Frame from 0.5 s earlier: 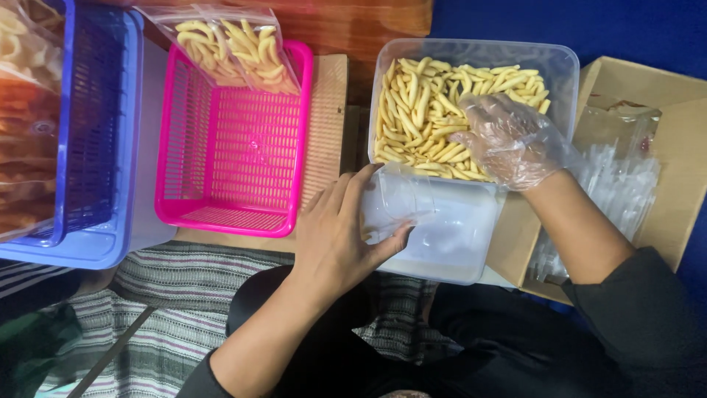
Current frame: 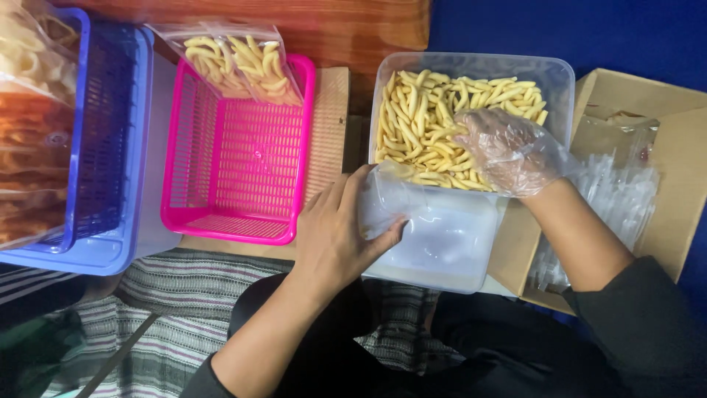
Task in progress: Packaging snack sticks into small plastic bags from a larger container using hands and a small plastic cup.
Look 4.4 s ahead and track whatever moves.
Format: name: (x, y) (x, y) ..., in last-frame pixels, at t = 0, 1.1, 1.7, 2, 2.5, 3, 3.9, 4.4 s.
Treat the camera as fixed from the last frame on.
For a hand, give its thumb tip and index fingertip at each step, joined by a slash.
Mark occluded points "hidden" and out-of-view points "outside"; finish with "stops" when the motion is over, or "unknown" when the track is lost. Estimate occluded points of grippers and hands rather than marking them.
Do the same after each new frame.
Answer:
small clear plastic bag: (389, 200) (405, 201) (422, 242) (424, 258) (414, 309) (404, 325) (394, 294) (388, 295)
handful of yellow snack sticks: (468, 130) (469, 149) (447, 252) (436, 267) (406, 333) (393, 348) (386, 310) (382, 309)
left hand: (406, 225)/(369, 168) (426, 225)/(391, 163) (441, 270)/(406, 205) (443, 285)/(406, 223) (437, 334)/(412, 265) (412, 326)/(413, 319) (390, 280)/(408, 275) (377, 282)/(402, 268)
right hand: (458, 137)/(460, 116) (484, 176)/(458, 148) (508, 268)/(461, 244) (464, 280)/(440, 245) (429, 339)/(410, 311) (439, 344)/(452, 312) (446, 300)/(433, 285) (421, 312)/(419, 278)

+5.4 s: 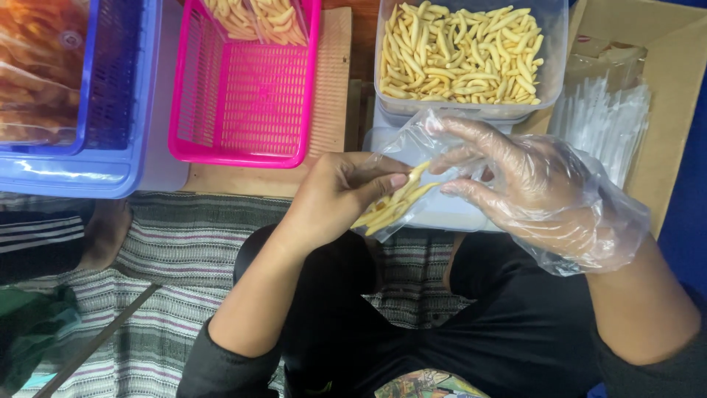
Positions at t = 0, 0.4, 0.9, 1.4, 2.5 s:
small clear plastic bag: (403, 177) (392, 176) (391, 154) (393, 126) (388, 120)
handful of yellow snack sticks: (393, 203) (383, 199) (382, 177) (385, 140) (381, 131)
left hand: (403, 182)/(412, 179) (393, 172)/(400, 175) (391, 151)/(398, 154) (385, 122)/(385, 121) (379, 114)/(379, 118)
right hand: (444, 192)/(433, 126) (433, 176)/(417, 133) (461, 146)/(444, 96) (484, 88)/(476, 69) (475, 70)/(470, 53)

